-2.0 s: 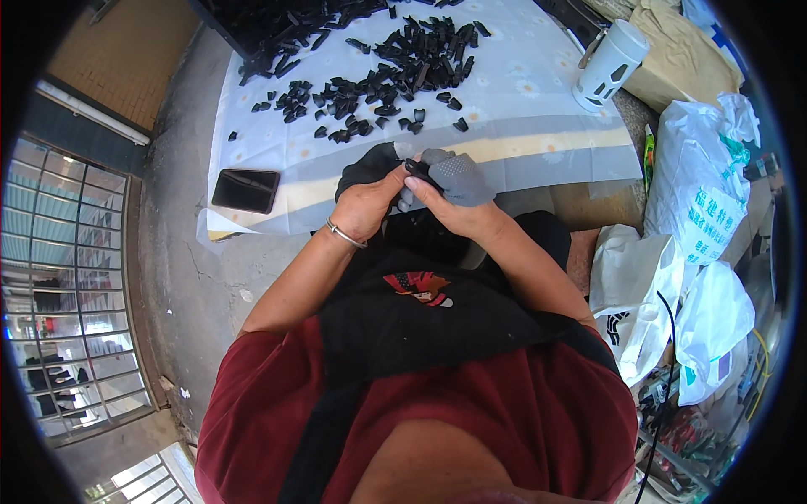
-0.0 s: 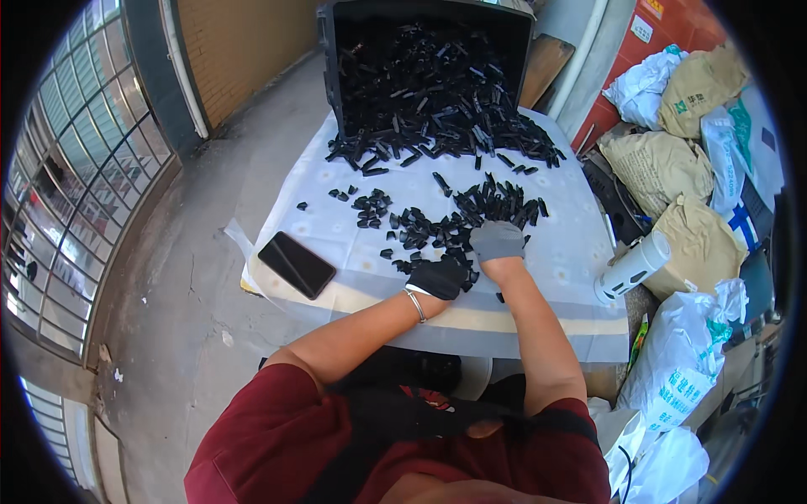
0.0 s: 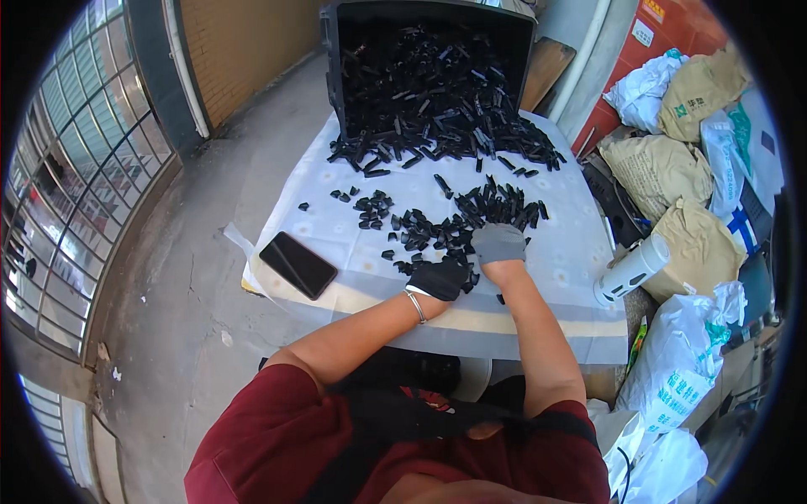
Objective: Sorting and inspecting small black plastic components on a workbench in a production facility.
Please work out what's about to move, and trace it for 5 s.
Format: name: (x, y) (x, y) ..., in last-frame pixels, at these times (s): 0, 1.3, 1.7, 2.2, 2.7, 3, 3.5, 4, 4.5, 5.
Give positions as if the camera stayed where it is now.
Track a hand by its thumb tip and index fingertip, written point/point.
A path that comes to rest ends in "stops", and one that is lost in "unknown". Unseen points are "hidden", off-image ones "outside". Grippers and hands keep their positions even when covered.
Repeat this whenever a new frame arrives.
left hand: (456, 278)/(461, 275) (443, 310)/(446, 325) (451, 307)/(441, 335) (456, 324)/(452, 331) (426, 281)/(419, 262) (409, 275)/(412, 257) (417, 280)/(418, 266) (414, 281)/(417, 272) (413, 269)/(413, 259) (404, 248)/(402, 237)
right hand: (484, 239)/(479, 221) (460, 345)/(467, 335) (464, 347)/(474, 334) (452, 347)/(455, 335) (515, 296)/(516, 289) (472, 264)/(467, 249) (491, 223)/(500, 216) (523, 257)/(524, 249) (474, 299)/(482, 292) (482, 282)/(491, 274)

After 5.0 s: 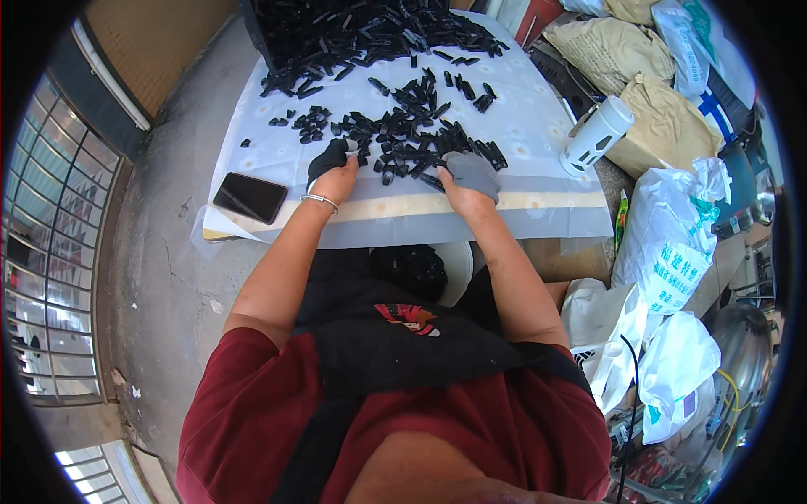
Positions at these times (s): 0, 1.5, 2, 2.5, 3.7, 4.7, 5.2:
long black plastic clip: hidden (433, 201) (417, 210) (398, 221) hidden hidden hidden
long black plastic clip: hidden (431, 183) (431, 183) (431, 183) (431, 183) (409, 225) (402, 227)
left hand: (352, 155)/(349, 146) (372, 214)/(363, 198) (375, 216)/(366, 196) (388, 230)/(387, 218) (387, 185)/(376, 181) (384, 221)/(390, 203) (382, 208)/(392, 223)
right hand: (439, 171)/(447, 162) (446, 192)/(448, 184) (423, 211)/(425, 193) (397, 244)/(401, 230) (431, 217)/(438, 206) (401, 240)/(406, 223) (411, 239)/(418, 230)

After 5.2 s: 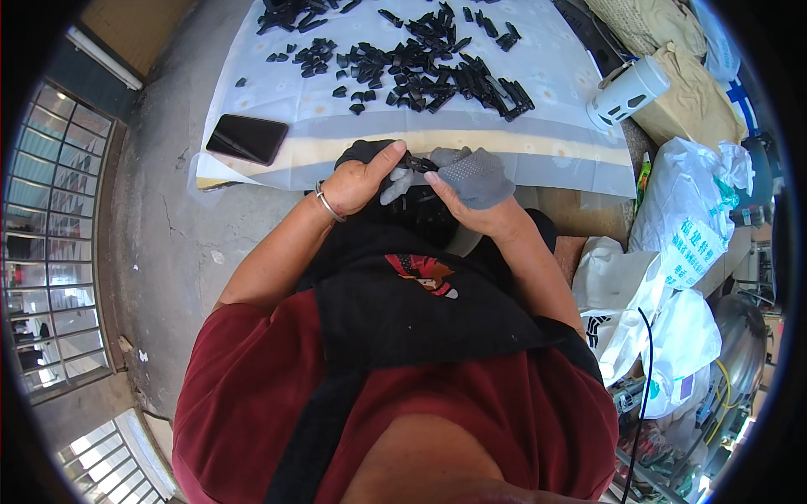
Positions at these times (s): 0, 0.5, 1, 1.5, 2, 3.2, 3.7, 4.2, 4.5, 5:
long black plastic clip: hidden hidden hidden (442, 100) (442, 100) hidden (424, 172) (437, 162) (432, 168) hidden
small black plastic cap: hidden hidden hidden (421, 134) (421, 134) hidden hidden (417, 153) hidden hidden
left hand: (397, 142)/(406, 159) (419, 160)/(416, 160) (395, 109)/(403, 100) (413, 175)/(427, 150) (400, 143)/(406, 158) (419, 133)/(417, 124) (421, 182)/(437, 148) (409, 138)/(412, 163) (417, 161)/(414, 162) (419, 112)/(405, 98)
right hand: (429, 177)/(436, 168) (420, 184)/(429, 170) (432, 92)/(439, 93) (431, 179)/(425, 154) (429, 174)/(437, 166) (441, 113)/(445, 107) (429, 186)/(429, 164) (441, 176)/(449, 162) (431, 181)/(441, 170) (512, 109)/(516, 106)

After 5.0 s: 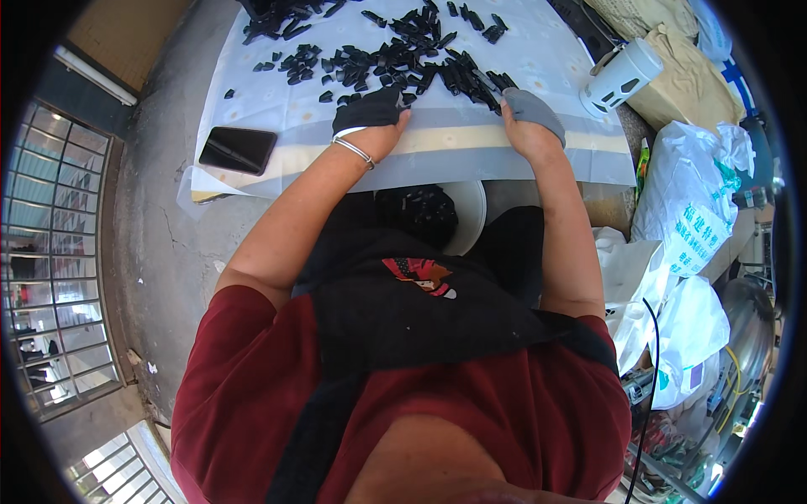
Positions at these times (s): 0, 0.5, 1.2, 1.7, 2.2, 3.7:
long black plastic clip: hidden (459, 135) (431, 154) (427, 164) hidden hidden
left hand: (406, 112)/(392, 99) (407, 145)/(398, 114) (401, 144)/(414, 157) (400, 137)/(414, 150) (418, 166)/(416, 177) (420, 134)/(406, 127)
right hand: (502, 102)/(505, 99) (464, 149)/(464, 133) (432, 165)/(440, 150) (433, 180)/(438, 170) (422, 190)/(427, 182) (450, 136)/(454, 126)

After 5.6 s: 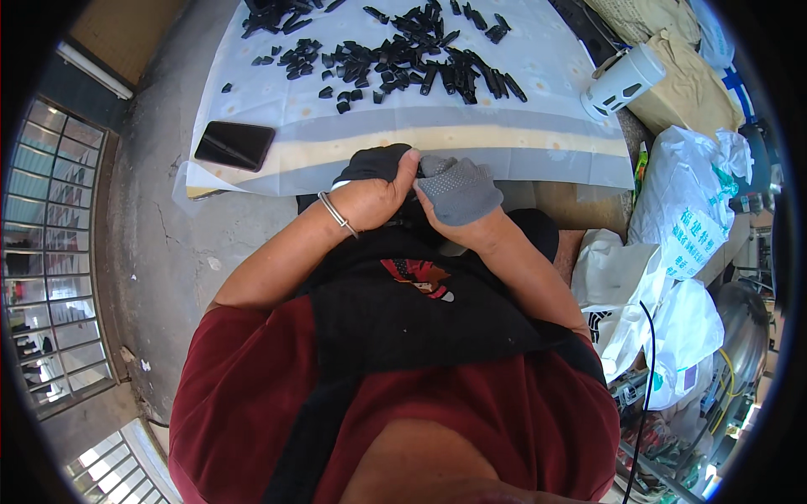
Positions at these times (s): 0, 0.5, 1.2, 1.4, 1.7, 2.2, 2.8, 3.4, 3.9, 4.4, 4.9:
small black plastic cap: hidden hidden (391, 125) (396, 130) (399, 134) (397, 143) (395, 149) (394, 156) (399, 155) hidden hidden
long black plastic clip: hidden hidden hidden hidden hidden hidden (406, 175) (429, 151) (418, 162) hidden hidden
left hand: (417, 157)/(409, 167) (382, 97)/(377, 86) (384, 123)/(385, 109) (389, 128)/(388, 115) (393, 131)/(389, 115) (391, 140)/(382, 119) (408, 182)/(411, 149) (383, 138)/(393, 170) (390, 139)/(394, 161) (403, 160)/(402, 173) (349, 98)/(348, 87)
right hand: (420, 190)/(429, 177) (469, 92)/(475, 85) (460, 128)/(467, 122) (446, 118)/(453, 110) (442, 102)/(447, 91) (432, 83)/(437, 72) (414, 196)/(413, 177) (429, 165)/(436, 153) (429, 174)/(437, 166) (416, 189)/(420, 169) (424, 99)/(438, 92)

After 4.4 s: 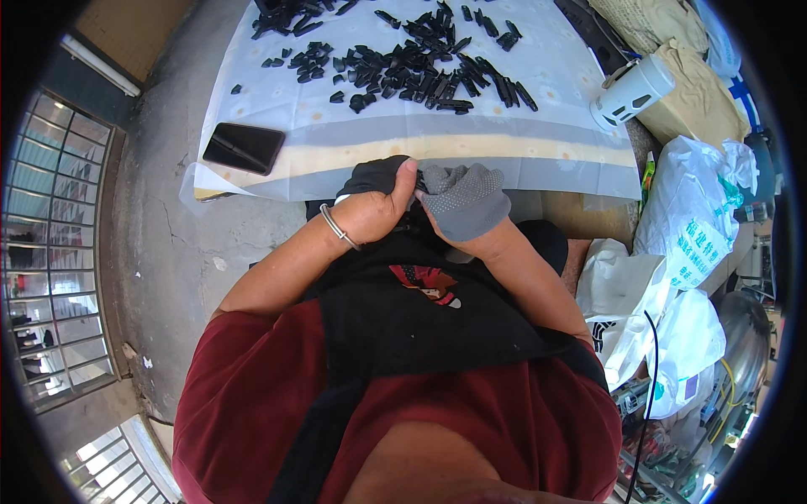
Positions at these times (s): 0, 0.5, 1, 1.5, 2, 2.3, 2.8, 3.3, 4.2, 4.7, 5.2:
long black plastic clip: hidden hidden hidden hidden (472, 117) (430, 145) (432, 146) (428, 160) hidden hidden hidden
small black plastic cap: hidden hidden hidden hidden (380, 129) (387, 134) (400, 144) (414, 155) hidden hidden hidden
long black plastic clip: hidden hidden hidden (435, 104) (435, 104) (435, 104) (435, 104) (435, 104) (435, 104) (426, 128) (416, 155)
left hand: (413, 167)/(412, 180) (359, 103)/(358, 91) (367, 110)/(369, 99) (360, 121)/(365, 115) (375, 124)/(372, 109) (420, 145)/(424, 154) (412, 141)/(418, 150) (406, 142)/(405, 159) (385, 114)/(373, 105) (386, 119)/(380, 103) (406, 152)/(412, 153)
right hand: (425, 197)/(429, 176) (434, 106)/(448, 99) (436, 113)/(448, 104) (446, 117)/(454, 109) (475, 126)/(476, 110) (428, 164)/(432, 139) (428, 162)/(434, 141) (438, 173)/(447, 170) (454, 146)/(453, 137) (443, 114)/(437, 98) (416, 168)/(421, 151)

